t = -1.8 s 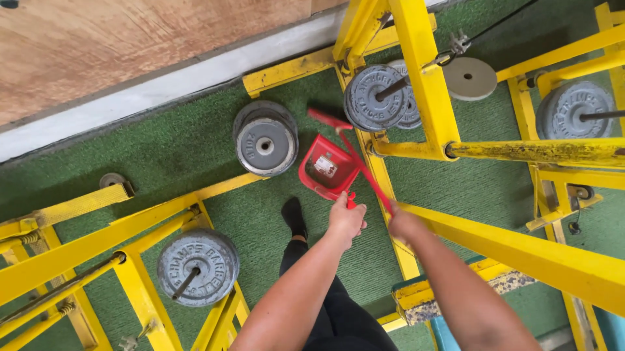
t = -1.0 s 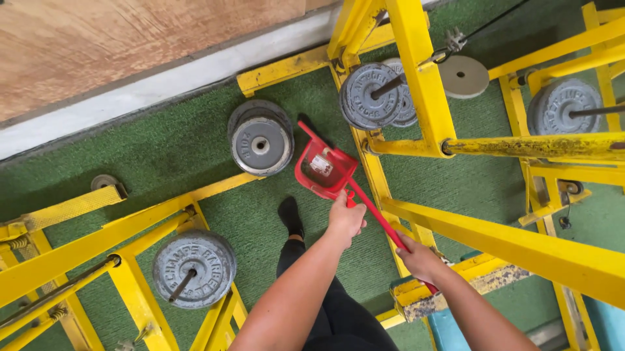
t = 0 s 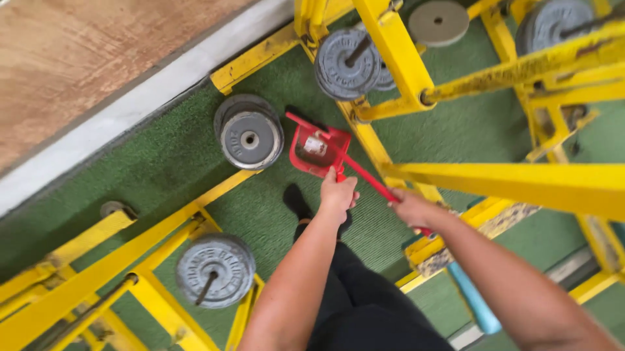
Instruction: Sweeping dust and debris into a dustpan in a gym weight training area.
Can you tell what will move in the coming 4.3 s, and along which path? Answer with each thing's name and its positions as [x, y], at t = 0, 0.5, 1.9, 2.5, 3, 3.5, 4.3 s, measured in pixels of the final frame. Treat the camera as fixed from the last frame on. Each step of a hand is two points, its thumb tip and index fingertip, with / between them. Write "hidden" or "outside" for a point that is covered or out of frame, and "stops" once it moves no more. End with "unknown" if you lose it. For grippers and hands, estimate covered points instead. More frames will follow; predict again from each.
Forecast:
red long-handled dustpan: [318, 152] [342, 147] [317, 146] [292, 132] [287, 122] [259, 115] [103, 131]
red broom with black bristles: [359, 171] [369, 168] [356, 169] [338, 152] [316, 94] [332, 84] [283, 96]
left hand: [355, 181]/[334, 167] [354, 183]/[336, 168] [327, 195]/[319, 180] [312, 173]/[310, 172] [314, 184]/[298, 166] [214, 191]/[212, 166] [36, 140]/[41, 141]
right hand: [388, 205]/[387, 188] [386, 205]/[385, 187] [377, 206]/[376, 187] [371, 185]/[362, 162] [353, 139]/[350, 114] [363, 124]/[358, 114] [299, 132]/[302, 126]

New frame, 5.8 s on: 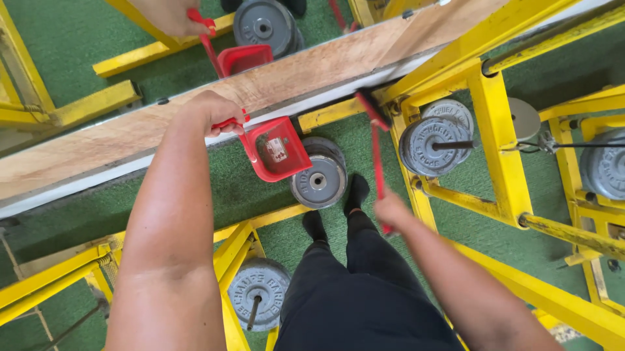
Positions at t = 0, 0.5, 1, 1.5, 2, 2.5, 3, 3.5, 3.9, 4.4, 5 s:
red long-handled dustpan: [277, 150] [274, 148] [268, 159] [261, 151] [260, 148] [253, 155] [245, 201] [225, 215] [203, 206] [200, 205] [197, 208]
red broom with black bristles: [377, 161] [400, 165] [357, 194] [410, 153] [388, 169] [345, 187] [362, 173] [336, 165] [310, 176] [308, 173] [287, 193]
left hand: [242, 124]/[240, 127] [237, 110]/[237, 111] [218, 115]/[220, 117] [203, 140]/[208, 137] [231, 125]/[231, 126] [211, 150]/[214, 152] [203, 252]/[199, 237] [212, 254]/[204, 240] [206, 237]/[199, 228] [211, 240]/[204, 235] [208, 241]/[203, 234]
right hand: [382, 204]/[382, 193] [429, 216]/[426, 201] [391, 246]/[392, 222] [423, 184]/[419, 182] [402, 203]/[402, 190] [372, 220]/[369, 202] [393, 190]/[388, 178] [385, 178]/[376, 162] [345, 191]/[340, 177] [334, 192]/[331, 176] [311, 212]/[305, 191]

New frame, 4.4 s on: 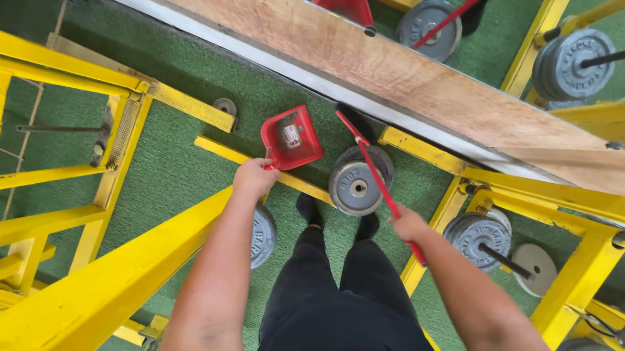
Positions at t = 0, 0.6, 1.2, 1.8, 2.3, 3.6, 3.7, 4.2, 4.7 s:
red long-handled dustpan: [292, 138] [288, 139] [281, 138] [275, 139] [277, 146] [323, 300] [316, 314] [279, 335] [273, 338]
red broom with black bristles: [381, 185] [359, 188] [344, 186] [339, 191] [334, 189] [400, 253] [386, 254] [329, 256] [343, 318]
left hand: [277, 174]/[270, 164] [275, 173]/[270, 162] [279, 176]/[276, 165] [275, 175]/[272, 163] [276, 176]/[272, 168] outside outside outside outside
right hand: [391, 219]/[396, 203] [369, 221]/[374, 200] [361, 224]/[361, 206] [361, 228]/[361, 211] [349, 227]/[351, 208] [438, 278]/[436, 276] [426, 280]/[427, 278] [349, 274]/[349, 271] [379, 350]/[375, 332]

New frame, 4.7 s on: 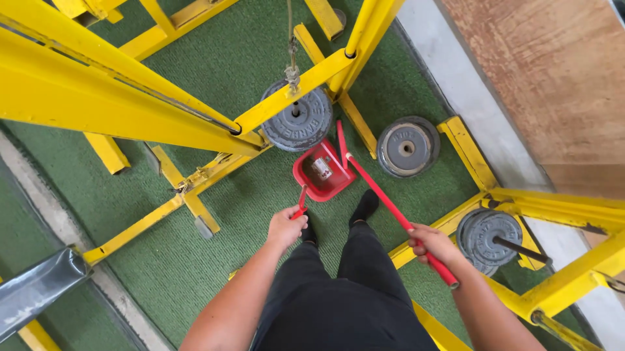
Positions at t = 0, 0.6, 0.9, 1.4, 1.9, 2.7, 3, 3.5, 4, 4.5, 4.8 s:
red long-handled dustpan: [323, 172] [341, 158] [346, 157] [360, 151] [362, 147] [366, 145] [365, 145] [360, 143] [383, 161] [471, 135] [527, 131]
red broom with black bristles: [385, 199] [421, 187] [409, 162] [418, 169] [420, 172] [403, 144] [401, 155] [386, 143] [435, 194] [515, 207] [520, 205]
left hand: [305, 217]/[304, 207] [332, 206]/[325, 196] [344, 205]/[335, 195] [359, 196]/[350, 189] [366, 188]/[354, 178] [364, 179]/[354, 172] [355, 174]/[354, 172] [345, 177]/[345, 181] [328, 189]/[327, 190] [384, 160]/[381, 157] [453, 139]/[448, 139]
right hand: [411, 234]/[407, 226] [460, 231]/[457, 219] [437, 196]/[435, 189] [452, 206]/[451, 195] [464, 218]/[460, 207] [428, 180]/[426, 173] [421, 190]/[423, 180] [397, 183]/[398, 178] [445, 279]/[451, 269] [499, 247]/[502, 241] [508, 227]/[502, 227]

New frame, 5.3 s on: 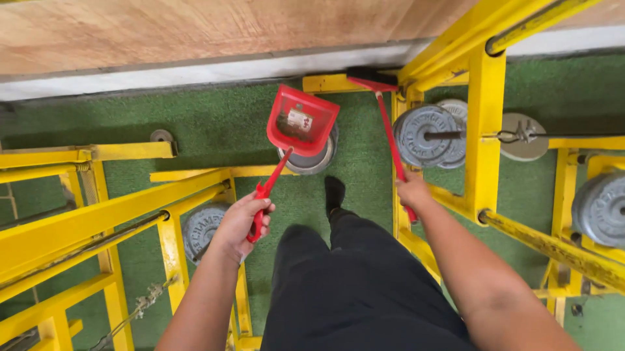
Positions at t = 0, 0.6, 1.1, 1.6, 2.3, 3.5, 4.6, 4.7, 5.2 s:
red long-handled dustpan: [301, 121] [298, 119] [260, 117] [220, 147] [236, 249] outside outside stops
red broom with black bristles: [391, 137] [363, 145] [324, 155] [319, 152] [306, 159] outside outside outside [272, 306]
left hand: [266, 200]/[267, 197] [255, 183]/[257, 183] [217, 185]/[221, 181] [193, 221]/[195, 219] [280, 338]/[275, 318] outside outside outside outside
right hand: [394, 177]/[399, 167] [370, 186]/[378, 173] [325, 184]/[331, 172] [331, 186]/[338, 171] [352, 166]/[352, 162] outside/[276, 338] outside outside [296, 298]/[292, 284]

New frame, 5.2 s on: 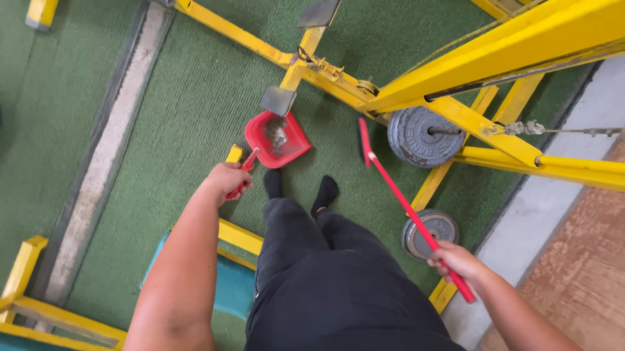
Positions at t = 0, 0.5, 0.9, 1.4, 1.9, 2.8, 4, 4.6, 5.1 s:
red long-handled dustpan: [276, 138] [262, 128] [252, 126] [242, 126] [244, 134] [245, 133] [186, 86] [189, 88] [185, 84]
red broom with black bristles: [405, 205] [394, 193] [302, 172] [362, 188] [325, 194] [290, 194] [292, 189] [250, 171] [283, 196]
left hand: [250, 178]/[249, 175] [235, 157]/[234, 157] [217, 151]/[217, 152] [204, 162]/[207, 160] [211, 165]/[211, 167] [211, 154]/[209, 162] [140, 97]/[136, 103] [147, 104]/[142, 110] [142, 99]/[135, 107]
right hand: [430, 257]/[426, 245] [381, 220]/[382, 224] [302, 207]/[306, 189] [348, 218]/[346, 220] [343, 247]/[348, 235] [298, 236]/[307, 213] [270, 239]/[291, 224] [227, 218]/[250, 205] [253, 213]/[257, 216]

